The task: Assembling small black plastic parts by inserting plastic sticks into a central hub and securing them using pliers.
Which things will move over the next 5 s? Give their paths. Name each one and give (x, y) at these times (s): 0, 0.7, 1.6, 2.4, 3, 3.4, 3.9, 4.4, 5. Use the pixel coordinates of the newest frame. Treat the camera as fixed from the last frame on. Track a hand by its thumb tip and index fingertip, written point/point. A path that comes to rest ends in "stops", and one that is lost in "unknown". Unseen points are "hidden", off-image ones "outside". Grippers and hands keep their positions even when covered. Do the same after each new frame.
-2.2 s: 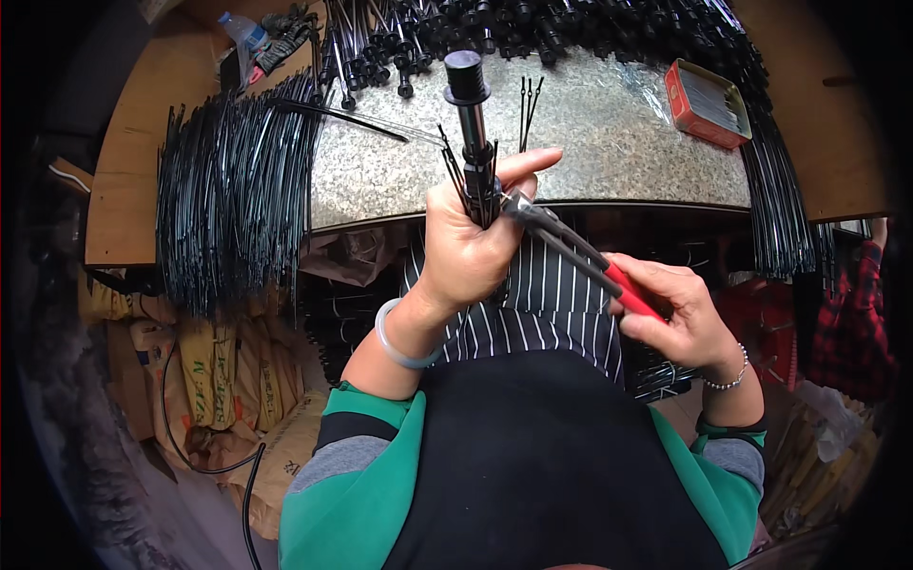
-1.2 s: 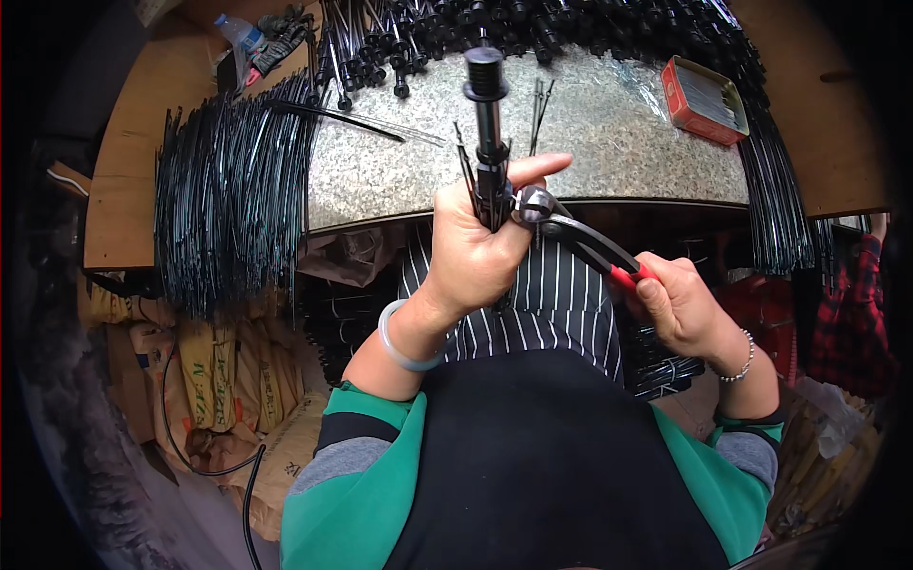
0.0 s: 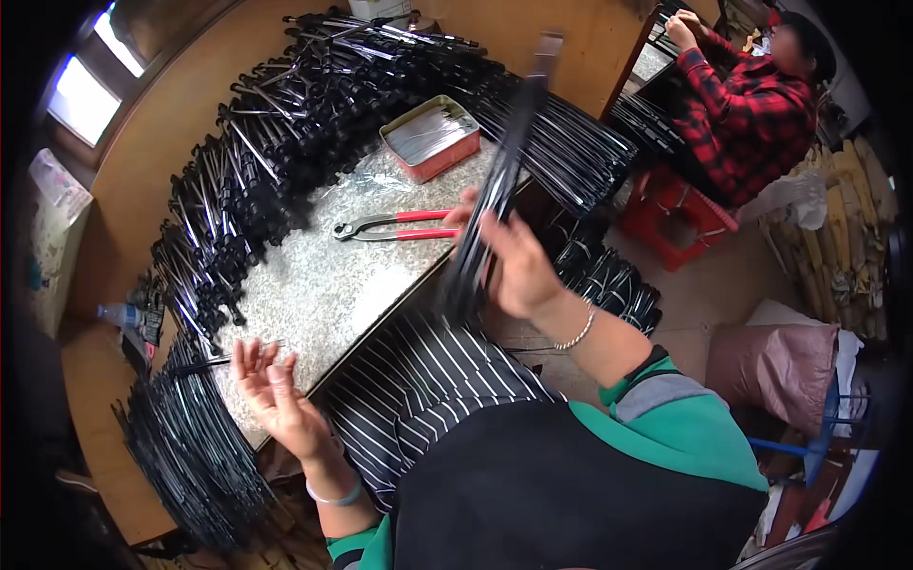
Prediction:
black umbrella frame with shaft and hub: (496, 192) (574, 117) hidden hidden hidden hidden hidden hidden hidden
bunch of thin black hinged ribs: (207, 366) (207, 366) (234, 395) (218, 429) (265, 289) (357, 181) (369, 176) (356, 195) (346, 204)
handful of thin black hinged ribs: hidden hidden hidden hidden (130, 438) (141, 442) (114, 424) (59, 428) (214, 354)
left hand: (273, 367)/(239, 342) (319, 350)/(299, 332) (271, 376)/(266, 374) (217, 355)/(163, 337) (132, 425)/(125, 431) (145, 445)/(142, 445) (124, 438)/(121, 437) (72, 430)/(72, 433) (203, 343)/(202, 347)
right hand: (485, 210)/(465, 203) (560, 76)/(547, 86) (351, 351)/(354, 358) (375, 396)/(357, 390) (383, 250)/(365, 248) (434, 170)/(425, 171) (463, 178)/(453, 182) (467, 197)/(455, 199) (466, 215)/(449, 212)

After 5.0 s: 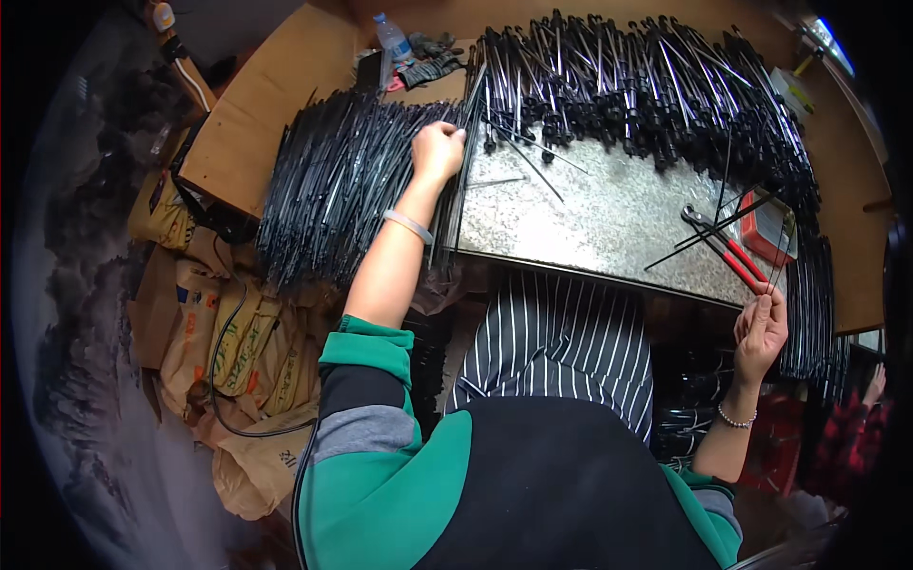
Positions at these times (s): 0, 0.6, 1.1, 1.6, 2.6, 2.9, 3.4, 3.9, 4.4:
bunch of thin black hinged ribs: (749, 217) (727, 208) (664, 194) (665, 187) (664, 200) (662, 207) (666, 204) (622, 213) (688, 175)
handful of thin black hinged ribs: (464, 150) (466, 166) (462, 189) (460, 198) (460, 198) (460, 198) (462, 202) stops
left hand: (464, 133)/(455, 134) (451, 200)/(424, 208) (462, 216)/(478, 229) (432, 164)/(416, 166) (628, 204)/(565, 121) (639, 159)/(630, 95) (623, 150)/(612, 92) (581, 137)/(575, 90) (458, 290)/(446, 290)
right hand: (763, 298)/(755, 284) (730, 284)/(721, 262) (660, 272)/(649, 256) (661, 267)/(650, 251) (681, 297)/(664, 290) (673, 315)/(656, 305) (687, 298)/(670, 274) (668, 302)/(649, 279) (729, 255)/(707, 228)

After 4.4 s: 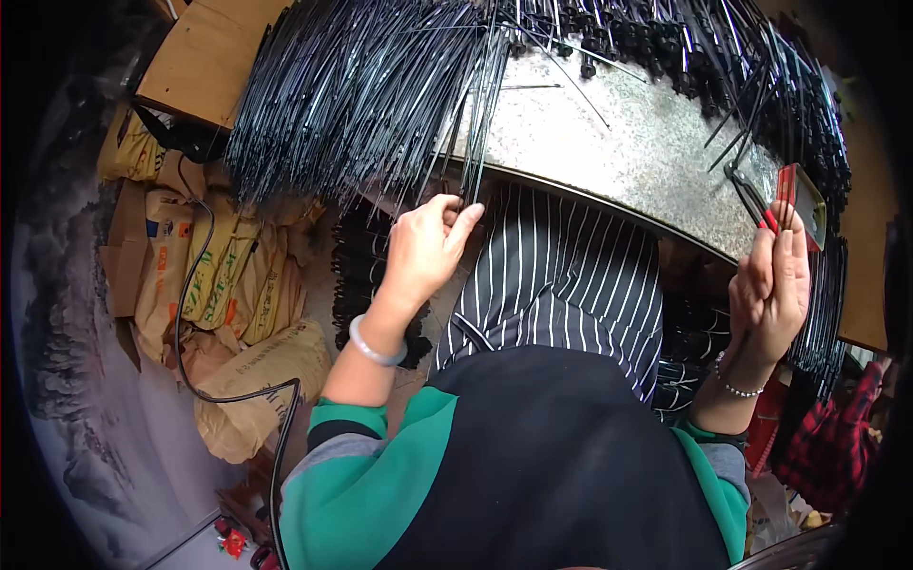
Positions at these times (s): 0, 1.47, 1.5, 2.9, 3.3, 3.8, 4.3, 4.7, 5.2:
bunch of thin black hinged ribs: (763, 135) (781, 146) (780, 145) (780, 155) (828, 167) (865, 183) (770, 172) (773, 175) (796, 144)
handful of thin black hinged ribs: (481, 114) (617, 180) (631, 190) hidden hidden hidden hidden hidden hidden
left hand: (469, 209)/(454, 207) (628, 343)/(617, 362) (640, 360)/(629, 376) (693, 218)/(650, 137) (727, 228)/(724, 195) (704, 200)/(716, 212) (422, 7)/(439, 17) outside outside/(655, 16)
right hand: (790, 234)/(772, 197) (772, 249)/(760, 220) (769, 249)/(756, 220) (798, 234)/(782, 198) (839, 261)/(824, 211) (872, 263)/(857, 207) (789, 267)/(778, 250) (783, 271)/(776, 257) (797, 223)/(787, 201)

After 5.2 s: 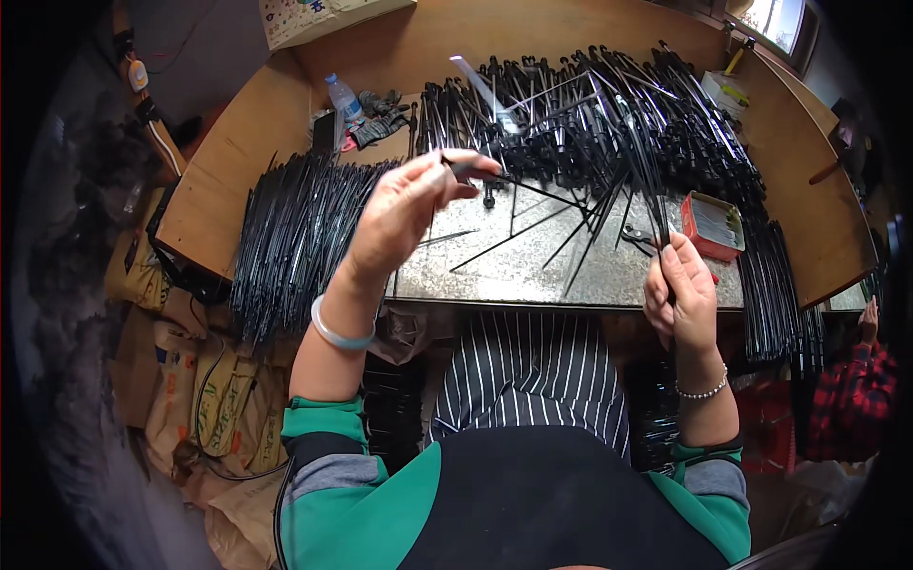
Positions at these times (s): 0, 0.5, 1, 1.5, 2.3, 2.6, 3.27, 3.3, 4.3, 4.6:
bunch of thin black hinged ribs: (645, 185) (655, 171) (668, 177) (664, 198) (635, 220) (631, 230) (632, 226) (632, 227) (628, 230) (655, 206)
left hand: (444, 164)/(480, 166) (373, 149)/(388, 178) (349, 170)/(346, 177) (576, 208)/(567, 160) (603, 235)/(539, 101) (598, 186)/(599, 134) (607, 166)/(590, 120) (609, 165)/(594, 123) (585, 169)/(581, 124) (555, 166)/(537, 115)
right hand: (669, 249)/(654, 236) (677, 239)/(660, 235) (686, 243)/(668, 230) (686, 276)/(667, 258) (664, 298)/(642, 278) (662, 300)/(640, 287) (654, 289)/(646, 295) (653, 290)/(646, 294) (655, 275)/(641, 287) (659, 258)/(645, 268)

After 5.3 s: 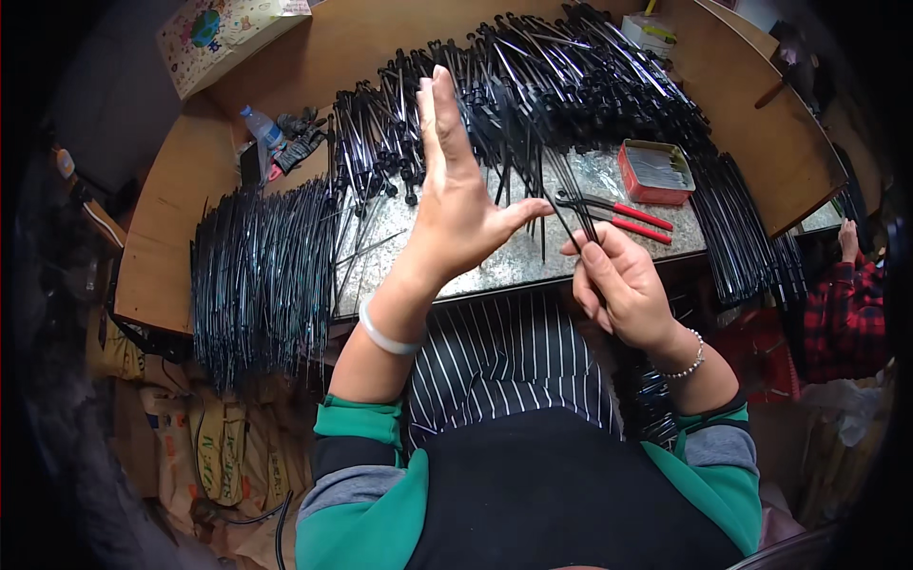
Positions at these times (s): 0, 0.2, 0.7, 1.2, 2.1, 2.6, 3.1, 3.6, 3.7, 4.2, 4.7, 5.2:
bunch of thin black hinged ribs: (549, 178) (544, 204) (574, 196) (528, 249) (519, 240) (519, 241) (523, 245) stops
thin metal wire pin: hidden hidden hidden hidden hidden hidden (560, 245) (554, 249) (557, 248) (549, 256) (540, 261) (535, 265)
thin metal wire pin: hidden hidden hidden hidden hidden hidden hidden (557, 241) (556, 242) (553, 246) (540, 257) (534, 260)
left hand: (542, 186)/(440, 68) (550, 159)/(472, 57) (430, 184)/(425, 157) (534, 228)/(538, 223) (547, 280)/(559, 260) (529, 256)/(566, 246) (534, 256)/(566, 249) (534, 256)/(565, 252) (536, 254)/(566, 251) (540, 259)/(567, 256) (544, 263)/(562, 255) (547, 268)/(557, 254)
right hand: (587, 246)/(565, 253) (590, 276)/(554, 266) (641, 256)/(595, 255) (560, 313)/(559, 307) (526, 250)/(508, 232) (650, 165)/(653, 161) (594, 247)/(584, 238) (581, 250)/(574, 240) (579, 249)/(576, 239) (575, 255)/(571, 244) (562, 262)/(559, 251) (561, 263)/(554, 249)

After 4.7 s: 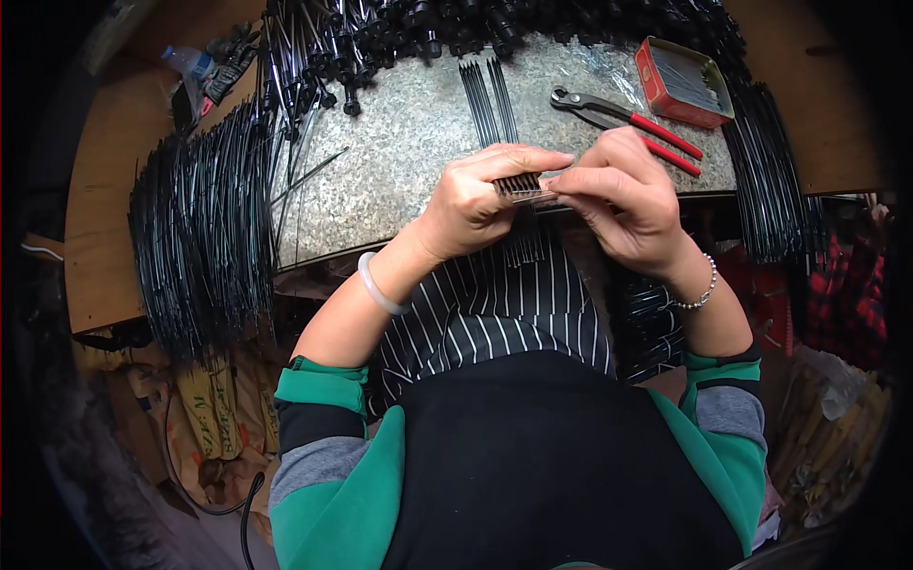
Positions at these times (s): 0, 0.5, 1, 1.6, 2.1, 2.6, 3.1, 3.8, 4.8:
bunch of thin black hinged ribs: (509, 177) (508, 177) (512, 179) (517, 212) (463, 311) (451, 307) (442, 309) (441, 310) (451, 312)
thin metal wire pin: (531, 199) (523, 205) (513, 236) (552, 295) (417, 436) (398, 425) (383, 425) stops
thin metal wire pin: (531, 192) (522, 198) (513, 226) (586, 186) (536, 194) (532, 193) (529, 197) (521, 202) (515, 201)
left hand: (535, 193)/(562, 186) (540, 201)/(555, 184) (527, 227)/(537, 194) (505, 271)/(544, 207) (475, 394)/(495, 337) (460, 372)/(481, 318) (447, 378)/(471, 324) (440, 388)/(466, 328) (452, 376)/(469, 331)
right hand: (564, 201)/(560, 187) (562, 202)/(554, 185) (547, 225)/(546, 218) (614, 193)/(612, 183) (567, 215)/(559, 202) (562, 213)/(555, 199) (559, 217)/(549, 202) (555, 221)/(541, 206) (554, 220)/(538, 201)

